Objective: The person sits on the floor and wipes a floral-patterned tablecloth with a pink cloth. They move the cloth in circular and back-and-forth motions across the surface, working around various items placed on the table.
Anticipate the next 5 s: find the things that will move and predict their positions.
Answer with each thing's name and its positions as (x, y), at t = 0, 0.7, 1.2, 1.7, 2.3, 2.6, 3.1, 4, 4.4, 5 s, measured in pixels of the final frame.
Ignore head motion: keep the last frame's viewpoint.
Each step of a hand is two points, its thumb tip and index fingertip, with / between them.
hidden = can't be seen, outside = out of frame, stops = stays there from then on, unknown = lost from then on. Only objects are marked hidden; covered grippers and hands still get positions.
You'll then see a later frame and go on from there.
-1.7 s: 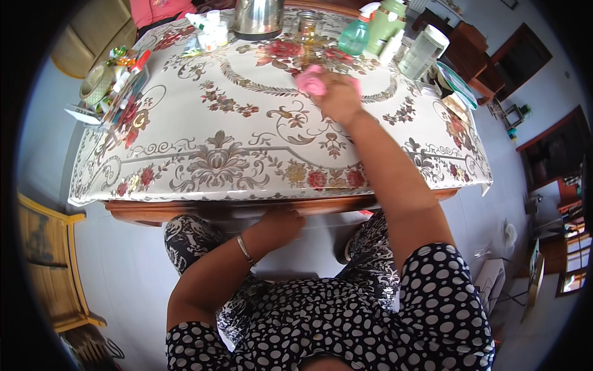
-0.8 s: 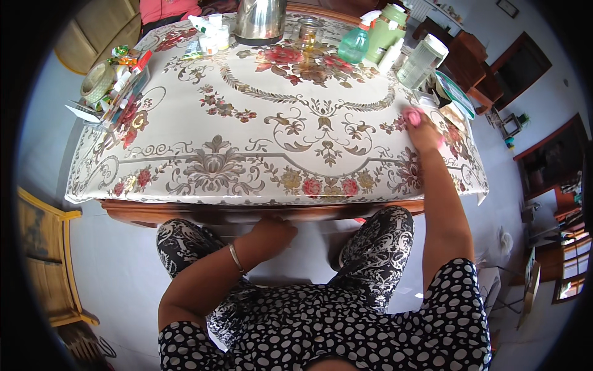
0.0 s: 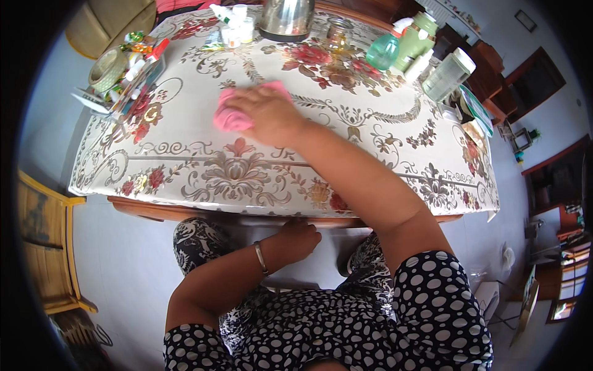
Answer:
pink cloth: (248, 106) (415, 98) (451, 145) (470, 172) (383, 84) (376, 74) (370, 69) (252, 56) (166, 106) (402, 98)
left hand: (307, 249)/(308, 241) (306, 257)/(310, 246) (303, 255)/(304, 245) (298, 254)/(300, 244) (301, 259)/(305, 248) (301, 265)/(309, 253) (304, 262)/(307, 254) (307, 260)/(307, 257) (309, 244)/(314, 235) (302, 253)/(303, 242)
right hand: (239, 130)/(229, 104) (408, 96)/(417, 89) (444, 147)/(455, 138) (459, 167)/(472, 164) (369, 82)/(381, 73) (364, 73)/(374, 63) (355, 70)/(369, 62) (231, 61)/(245, 51) (160, 124)/(155, 102) (391, 93)/(400, 89)

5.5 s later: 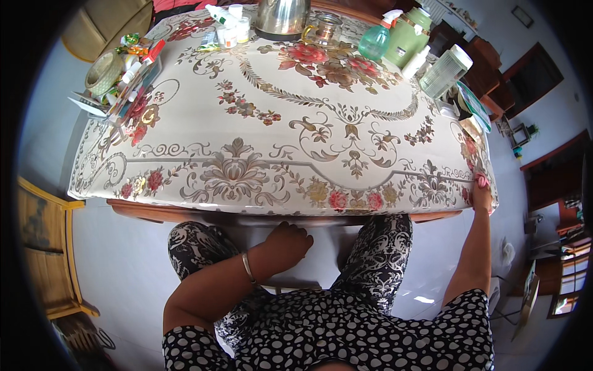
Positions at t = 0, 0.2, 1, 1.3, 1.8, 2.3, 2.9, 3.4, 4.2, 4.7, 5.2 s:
pink cloth: (482, 185) (454, 153) (147, 160) (241, 89) (448, 143) (453, 166) (241, 161) (322, 136) (446, 155) (260, 114) (247, 92)
left hand: (298, 256)/(301, 244) (300, 255)/(302, 244) (325, 228)/(328, 213) (300, 246)/(303, 233) (302, 251)/(301, 238) (300, 251)/(301, 241) (311, 229)/(312, 216) (296, 244)/(298, 231) (296, 245)/(296, 235) (299, 244)/(299, 236) (295, 242)/(300, 229)
right hand: (474, 179)/(485, 181) (442, 149)/(454, 141) (140, 186)/(130, 163) (227, 105)/(226, 84) (441, 139)/(450, 134) (444, 167)/(457, 157) (234, 188)/(221, 152) (312, 155)/(311, 128) (436, 153)/(450, 145) (244, 135)/(241, 107) (230, 110)/(231, 86)

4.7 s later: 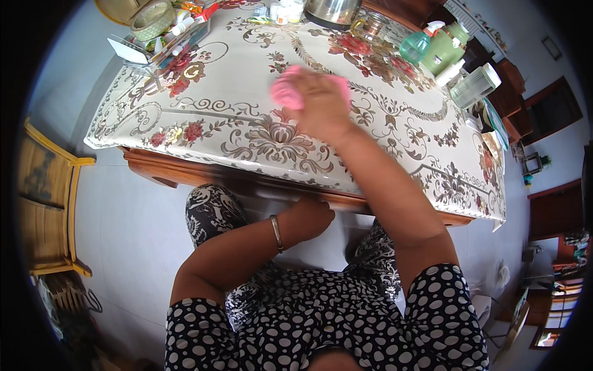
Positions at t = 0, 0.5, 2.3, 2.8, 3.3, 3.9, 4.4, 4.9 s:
pink cloth: (308, 90) (297, 67) (368, 99) (455, 127) (483, 163) (502, 200) (492, 208) (442, 180)
left hand: (319, 224)/(320, 216) (315, 222)/(321, 210) (314, 236)/(318, 225) (311, 236)/(317, 224) (308, 239)/(313, 227) stops
right hand: (288, 107)/(290, 80) (277, 81)/(280, 60) (360, 113)/(360, 90) (444, 127)/(451, 117) (476, 160)/(483, 154) (498, 194)/(504, 197) (486, 207)/(496, 203) (423, 190)/(435, 166)

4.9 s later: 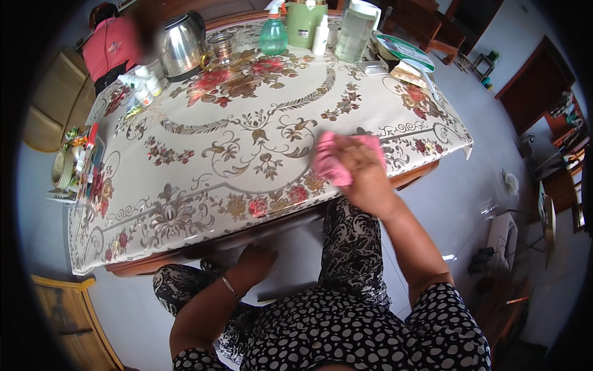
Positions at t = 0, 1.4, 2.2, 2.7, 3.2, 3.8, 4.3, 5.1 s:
pink cloth: (347, 158) (413, 126) (198, 193) (216, 182) (320, 125) (273, 70) (176, 100) (106, 203)
left hand: (271, 270)/(270, 258) (267, 265)/(265, 254) (289, 262)/(291, 252) (226, 208)/(225, 172) (330, 148)/(336, 120) (290, 78)/(281, 62) (187, 104)/(180, 91) (115, 205)/(102, 195)
right hand: (336, 178)/(333, 147) (402, 130)/(411, 116) (222, 202)/(213, 148) (277, 275)/(278, 269) (280, 269)/(281, 268) (291, 264)/(291, 262) (290, 264)/(288, 259) (289, 249)/(283, 244)

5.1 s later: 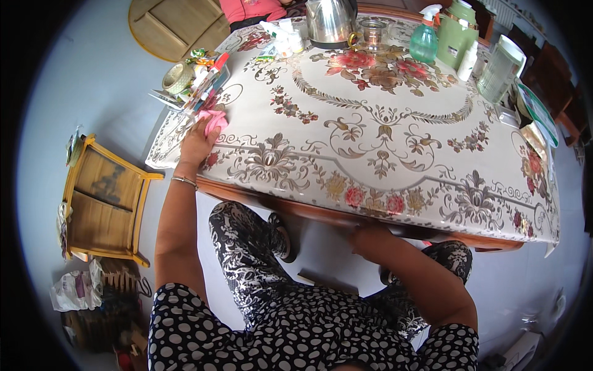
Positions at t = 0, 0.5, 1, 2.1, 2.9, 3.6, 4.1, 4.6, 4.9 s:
pink cloth: (210, 123) (278, 121) (476, 186) (192, 134) (339, 176) (373, 188) (224, 164) (196, 158) (235, 150)
left hand: (219, 129)/(210, 115) (288, 132)/(286, 110) (481, 210)/(494, 190) (198, 137)/(192, 126) (349, 197)/(363, 169) (382, 202)/(397, 188) (233, 181)/(234, 149) (198, 176)/(201, 147) (239, 173)/(241, 140)
right hand: (356, 248)/(354, 241) (352, 250)/(352, 249) (334, 241)/(334, 230) (353, 234)/(345, 215) (350, 257)/(347, 245) (345, 239)/(335, 216) (355, 251)/(358, 238) (355, 258)/(359, 246) (354, 255)/(353, 254)

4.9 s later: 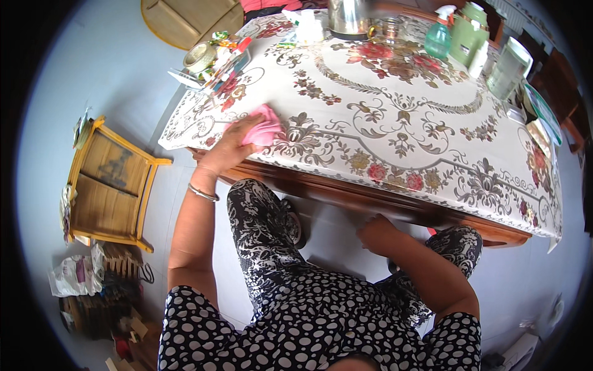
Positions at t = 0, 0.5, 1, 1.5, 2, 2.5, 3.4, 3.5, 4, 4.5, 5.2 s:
pink cloth: (258, 127) (449, 166) (445, 123) (258, 88) (217, 111) (359, 108) (365, 109) (330, 101) (206, 114) (315, 78) (469, 168)
left hand: (260, 149)/(264, 117) (450, 196)/(470, 170) (454, 149)/(460, 120) (266, 97)/(254, 80) (226, 117)/(212, 106) (367, 130)/(372, 102) (368, 127)/(373, 99) (333, 121)/(333, 92) (214, 117)/(202, 109) (325, 88)/(316, 68) (464, 196)/(485, 172)
right hand: (367, 239)/(366, 238) (352, 233)/(348, 226) (356, 216)/(354, 204) (366, 223)/(364, 213) (368, 232)/(367, 225) (365, 239)/(365, 239) (371, 224)/(368, 213) (368, 222)/(365, 210) (366, 225)/(366, 211) (367, 230)/(367, 230) (355, 217)/(356, 207)

